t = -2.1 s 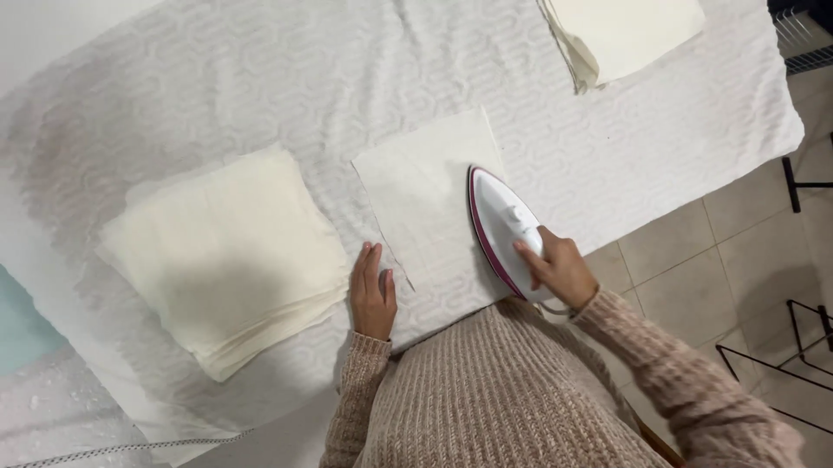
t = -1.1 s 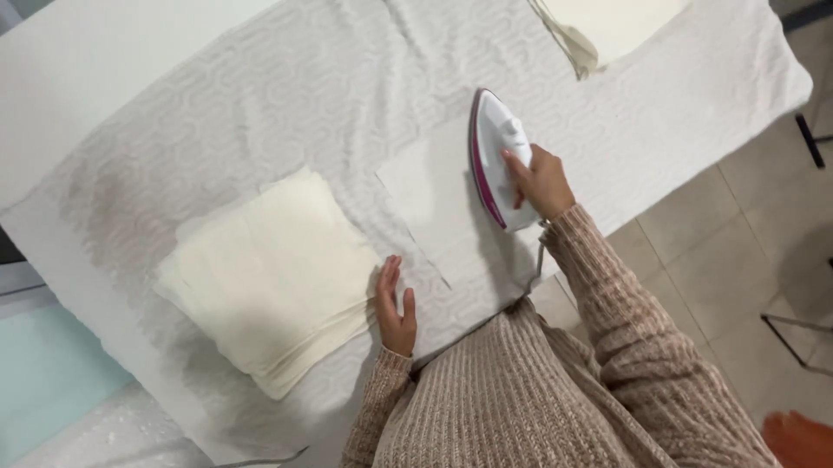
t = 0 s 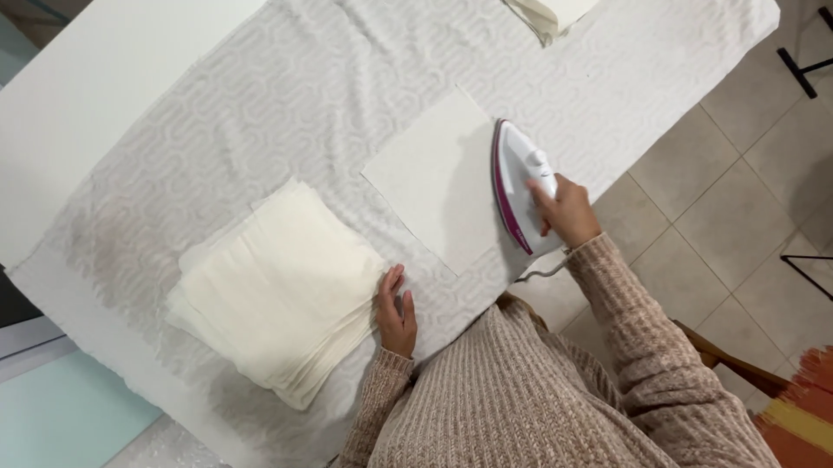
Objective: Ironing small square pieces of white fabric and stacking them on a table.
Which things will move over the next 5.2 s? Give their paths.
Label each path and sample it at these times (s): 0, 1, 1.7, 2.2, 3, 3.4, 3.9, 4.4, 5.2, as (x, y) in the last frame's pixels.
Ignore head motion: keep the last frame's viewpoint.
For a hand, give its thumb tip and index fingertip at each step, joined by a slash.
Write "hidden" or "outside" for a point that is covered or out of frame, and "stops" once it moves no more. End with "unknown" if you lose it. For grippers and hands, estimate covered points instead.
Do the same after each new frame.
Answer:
white and magenta iron: (527, 186) (441, 240) (449, 245) (467, 217) (470, 178) (436, 158) (414, 182) (404, 190) (461, 244)
left hand: (406, 290)/(392, 267) (404, 297)/(389, 276) (398, 294)/(390, 270) (430, 226)/(414, 198) (427, 231)/(410, 200) (422, 240)/(397, 210) (404, 288)/(377, 261) (400, 287)/(378, 260) (409, 213)/(377, 182)
right hand: (528, 184)/(536, 195) (440, 252)/(456, 245) (448, 257)/(465, 256) (465, 229)/(483, 227) (467, 183)/(487, 193) (431, 161)/(451, 170) (411, 190)/(430, 185) (401, 196)/(417, 193) (463, 266)/(478, 244)

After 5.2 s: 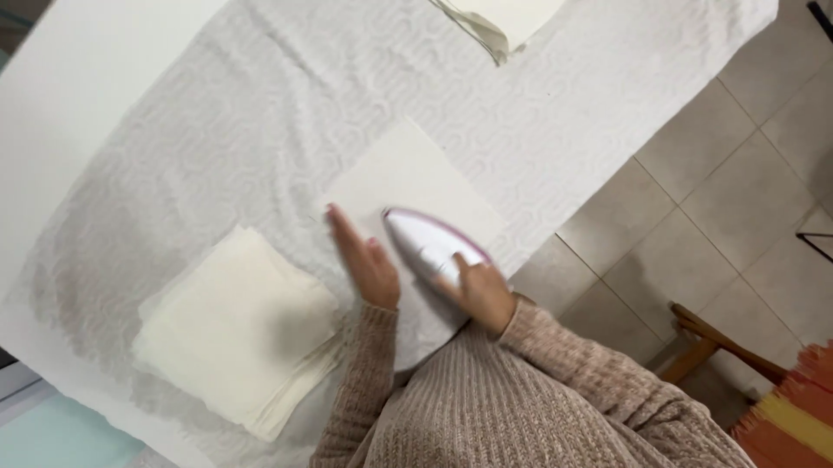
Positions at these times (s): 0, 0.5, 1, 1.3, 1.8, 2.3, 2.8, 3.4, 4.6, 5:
white and magenta iron: (436, 257) (554, 167) (588, 139) (588, 139) (588, 139) (588, 139) (578, 142) (465, 141) (428, 149) (428, 151)
small white fabric square: (411, 211) (396, 231) (422, 218) (429, 208) (414, 210) (406, 205) (402, 207) (408, 212) (409, 221) (414, 216)
left hand: (372, 234)/(339, 205) (418, 240)/(393, 215) (351, 209)/(323, 199) (348, 202)/(336, 204) (408, 135)/(400, 129) (397, 136)/(405, 126) (394, 137)/(406, 124) (399, 138)/(408, 131) (380, 158)/(386, 153) (375, 163)/(381, 154)
right hand: (437, 281)/(453, 256) (554, 177)/(575, 174) (419, 131)/(419, 107) (431, 121)/(434, 109) (421, 122)/(419, 113) (415, 118)/(412, 113) (592, 137)/(611, 119) (463, 150)/(485, 148) (429, 147)/(445, 150) (431, 152)/(449, 154)

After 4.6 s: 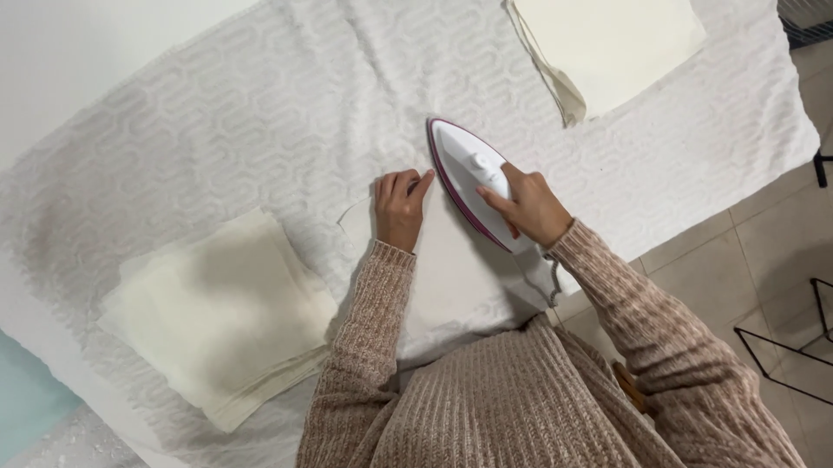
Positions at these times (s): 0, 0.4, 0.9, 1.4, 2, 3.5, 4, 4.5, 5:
white and magenta iron: (476, 185) (475, 187) (474, 185) (468, 189) (456, 192) (416, 205) (409, 205) (488, 173) (436, 191)
small white fabric square: (436, 247) (445, 245) (452, 245) (458, 244) (462, 243) (461, 246) stops
left hand: (424, 177)/(430, 174) (418, 181)/(427, 174) (420, 183)/(427, 178) (414, 189)/(422, 184) (401, 194)/(408, 188) (365, 214)/(375, 208) (358, 222)/(370, 208) (348, 228)/(369, 208) (346, 227)/(364, 207)
right hand: (482, 185)/(495, 192) (483, 191)/(498, 196) (484, 191)/(498, 196) (475, 197)/(490, 201) (461, 199)/(476, 201) (417, 217)/(433, 214) (413, 217)/(430, 215) (484, 188)/(507, 190) (440, 202)/(454, 199)

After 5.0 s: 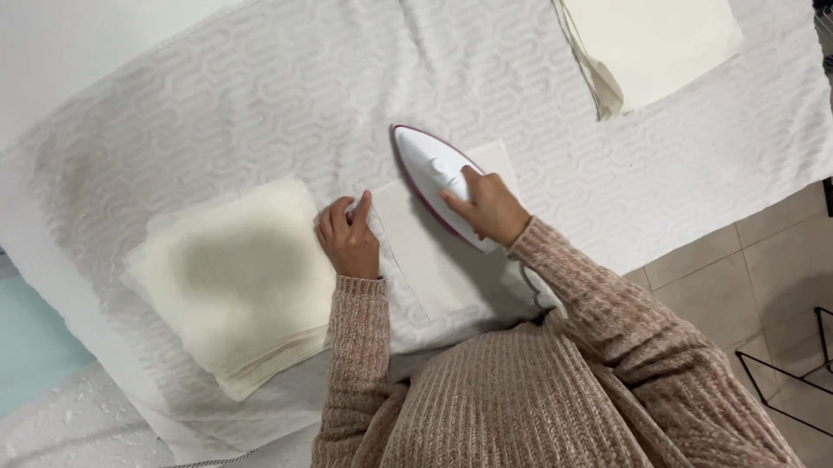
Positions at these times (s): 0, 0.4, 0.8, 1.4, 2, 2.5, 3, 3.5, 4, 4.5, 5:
white and magenta iron: (441, 185) (400, 193) (394, 189) (428, 182) (511, 159) (569, 149) (584, 183) stops
small white fabric square: (458, 231) (458, 231) (458, 231) (458, 231) (458, 231) (467, 218) (463, 211) (452, 185) (440, 201) stops
left hand: (349, 211)/(369, 193) (346, 210)/(352, 186) (345, 208)/(350, 187) (345, 210)/(366, 192) (350, 206)/(367, 190) (410, 180)/(389, 165) (401, 181)/(392, 175) (379, 148)/(373, 139) (433, 290)/(414, 263) (515, 267)/(515, 250) (515, 252)/(518, 251)
right hand: (444, 193)/(459, 191) (400, 201)/(416, 200) (394, 197)/(413, 197) (428, 189)/(447, 189) (512, 158)/(527, 170) (527, 130)/(547, 88) (462, 153)/(453, 138) (479, 106)/(480, 96) (550, 256)/(538, 245) (535, 252)/(529, 247) (534, 246)/(533, 244)

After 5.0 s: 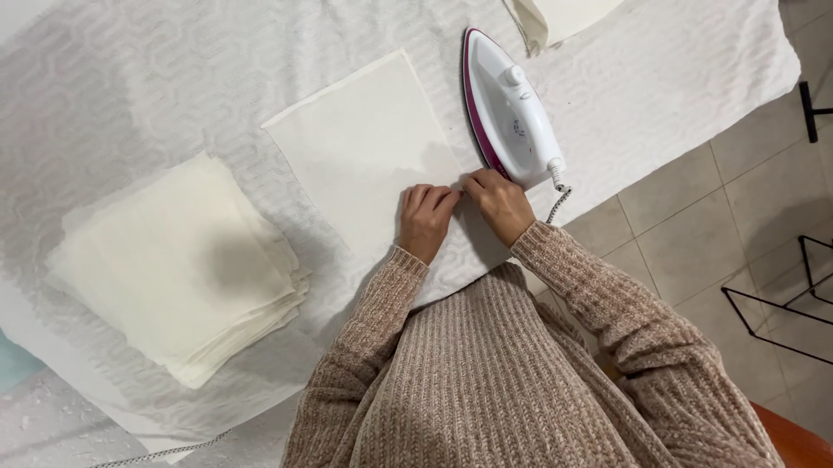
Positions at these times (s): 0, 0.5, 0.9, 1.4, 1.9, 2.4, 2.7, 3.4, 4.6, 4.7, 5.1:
white and magenta iron: (509, 109) (509, 109) (509, 109) (509, 109) (506, 191) (495, 204) (491, 208) (527, 200) (474, 218) (468, 221) (458, 222)
small white fabric square: (364, 155) (366, 157) (367, 158) (367, 160) (374, 163) (369, 161) (372, 163) (384, 160) (392, 149) (394, 149) (397, 145)
left hand: (452, 195)/(455, 193) (451, 193)/(454, 197) (452, 195)/(453, 200) (454, 199)/(461, 190) (458, 198)/(463, 197) (443, 206)/(440, 197) (433, 217)/(429, 215) (380, 265)/(377, 266) (377, 257)/(365, 262) (377, 256)/(366, 260) (377, 252)/(368, 253)
right hand: (471, 186)/(470, 184) (467, 182)/(468, 180) (468, 179)/(467, 179) (517, 122)/(543, 70) (504, 199)/(526, 190) (496, 211)/(513, 202) (491, 213)/(509, 208) (535, 221)/(545, 197) (478, 243)/(466, 212) (472, 246)/(461, 215) (460, 247)/(448, 215)

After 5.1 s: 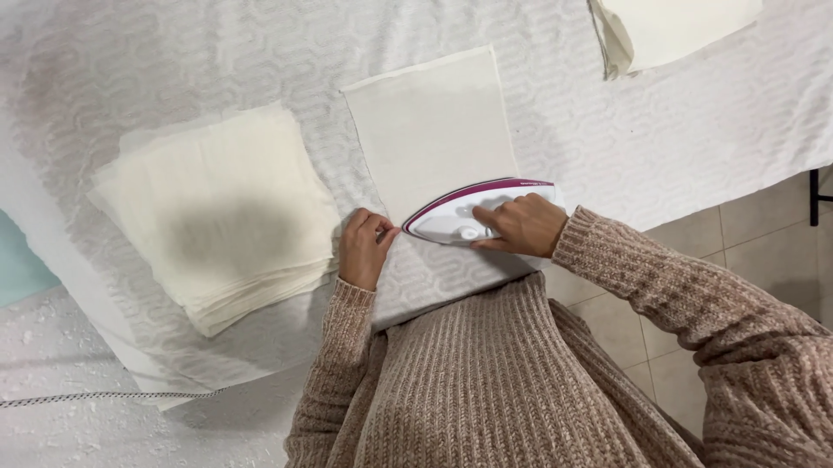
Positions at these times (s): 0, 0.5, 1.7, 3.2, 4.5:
white and magenta iron: (482, 216) (473, 219) (467, 210) (623, 150) (623, 150)
small white fabric square: (433, 137) (440, 132) (440, 132) (402, 119) outside
left hand: (395, 229)/(386, 228) (370, 224)/(376, 204) (418, 231)/(385, 207) (457, 43)/(448, 15) outside
right hand: (479, 239)/(474, 208) (467, 245)/(471, 216) (447, 222)/(457, 203) (529, 142)/(553, 113) outside

